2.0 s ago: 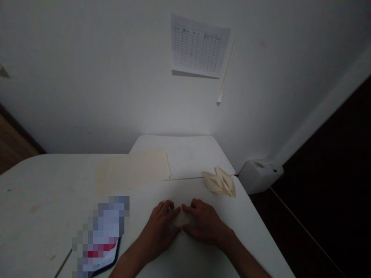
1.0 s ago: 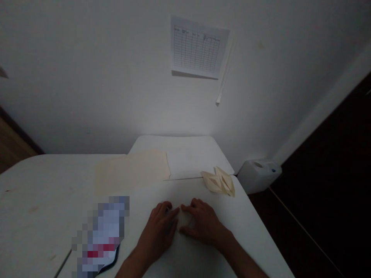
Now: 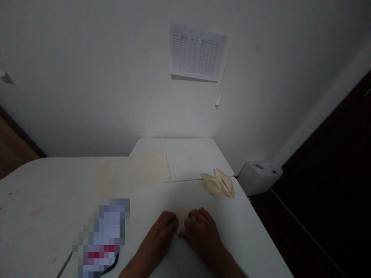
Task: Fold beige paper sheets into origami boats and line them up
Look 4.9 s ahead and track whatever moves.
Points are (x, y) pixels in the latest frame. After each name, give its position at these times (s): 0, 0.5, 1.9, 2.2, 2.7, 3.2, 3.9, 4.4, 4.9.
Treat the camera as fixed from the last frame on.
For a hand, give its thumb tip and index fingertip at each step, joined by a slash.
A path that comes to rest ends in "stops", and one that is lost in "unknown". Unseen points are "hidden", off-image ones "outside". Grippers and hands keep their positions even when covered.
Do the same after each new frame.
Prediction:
beige origami paper boat: (181, 221) (181, 223) (178, 205) (178, 203) (178, 204) (178, 203) (177, 204) (178, 205) (178, 207)
left hand: (173, 227)/(180, 229) (162, 244)/(183, 235) (173, 203)/(175, 203) (172, 206)/(176, 202) (172, 211)/(178, 209) (174, 213)/(174, 207) (173, 213)/(174, 202) (168, 213)/(171, 199) (161, 216)/(169, 197)
right hand: (181, 234)/(184, 229) (189, 235)/(183, 229) (184, 202)/(183, 197) (184, 206)/(179, 204) (185, 209)/(180, 208) (187, 210)/(181, 207) (183, 212)/(183, 207) (195, 202)/(191, 199) (195, 202)/(190, 198)

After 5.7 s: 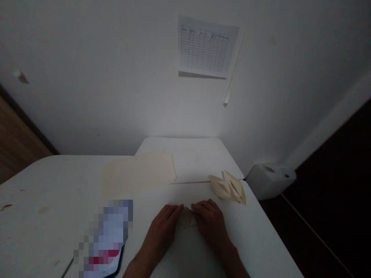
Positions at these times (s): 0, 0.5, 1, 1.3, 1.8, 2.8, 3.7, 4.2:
beige origami paper boat: (186, 216) (187, 215) (187, 214) (187, 216) (188, 216) (190, 216) (194, 216) (199, 216)
left hand: (174, 217)/(185, 207) (175, 219)/(183, 218) (167, 223)/(181, 216) (168, 224)/(182, 218) (176, 225)/(183, 219) (187, 224)/(193, 224) (187, 220)/(192, 220) (184, 224)/(196, 217)
right hand: (197, 212)/(191, 207) (200, 215)/(191, 212) (201, 213)/(193, 211) (204, 217)/(192, 213) (198, 212)/(198, 215) (197, 214)/(189, 212) (206, 219)/(198, 209) (216, 228)/(208, 216)

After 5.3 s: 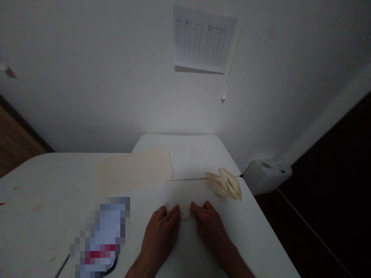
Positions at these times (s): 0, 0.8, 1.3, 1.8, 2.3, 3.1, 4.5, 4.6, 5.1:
beige origami paper boat: (185, 212) (178, 216) (175, 218) (176, 216) (181, 216) (187, 213) (183, 199) stops
left hand: (176, 220)/(181, 212) (169, 224)/(176, 214) (162, 241)/(169, 225) (161, 234)/(174, 217) (173, 232)/(183, 213) (178, 236)/(181, 213) (166, 198)/(166, 196) stops
right hand: (198, 214)/(189, 207) (184, 214)/(171, 210) (185, 214)/(172, 209) (185, 213)/(175, 209) (188, 225)/(181, 212) (209, 223)/(204, 211) (201, 198)/(200, 199) stops

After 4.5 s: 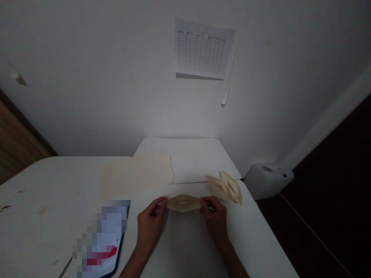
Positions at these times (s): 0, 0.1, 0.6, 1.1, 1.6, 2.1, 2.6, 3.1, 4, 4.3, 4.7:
left hand: (167, 202)/(167, 199) (166, 202)/(167, 199) (168, 202)/(167, 199) (168, 204)/(167, 198) (163, 202)/(162, 198) (164, 204)/(164, 203) (169, 209)/(170, 205) (170, 211)/(171, 206) (170, 213)/(173, 208) (169, 210)/(170, 205) (169, 207)/(167, 203)
right hand: (202, 201)/(201, 202) (203, 201)/(201, 201) (202, 202)/(200, 202) (200, 205)/(199, 205) (202, 203)/(200, 202) (201, 203)/(199, 203) (197, 208)/(197, 200) (201, 209)/(200, 198) (203, 203)/(201, 200) stops

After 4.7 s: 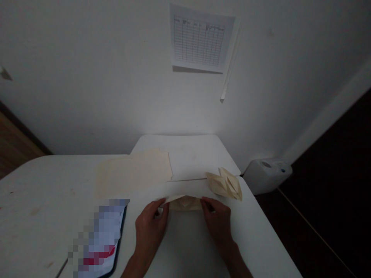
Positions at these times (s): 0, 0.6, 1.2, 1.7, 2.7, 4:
beige origami paper boat: (185, 203) (185, 203) (184, 204) (185, 206) (184, 216) (183, 228)
left hand: (168, 205)/(166, 201) (169, 209)/(173, 202) (171, 211)/(175, 203) (170, 212)/(172, 202) (179, 206)/(179, 210) (178, 204)/(179, 199)
right hand: (204, 202)/(200, 200) (201, 204)/(196, 201) (201, 204)/(196, 202) (200, 205)/(196, 202) (192, 206)/(192, 202) (191, 216)/(188, 218)

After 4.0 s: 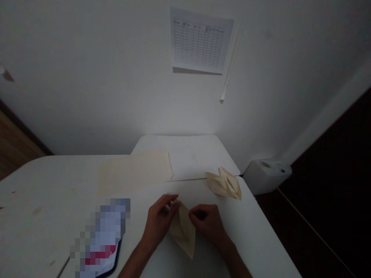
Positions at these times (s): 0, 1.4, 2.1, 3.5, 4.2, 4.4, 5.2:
beige origami paper boat: (183, 228) (181, 229) (177, 215) (178, 205) (186, 213) (186, 211) (178, 202)
left hand: (178, 204)/(179, 199) (176, 205)/(178, 207) (166, 204)/(168, 200) (176, 203)/(174, 211) (181, 208)/(182, 206) (178, 206)/(180, 206) (171, 201)/(172, 200)
right hand: (191, 215)/(188, 217) (191, 217)/(187, 218) (192, 211)/(188, 211) (191, 208)/(190, 208) (193, 207)/(191, 212) (194, 205)/(192, 207) (185, 228)/(182, 228)

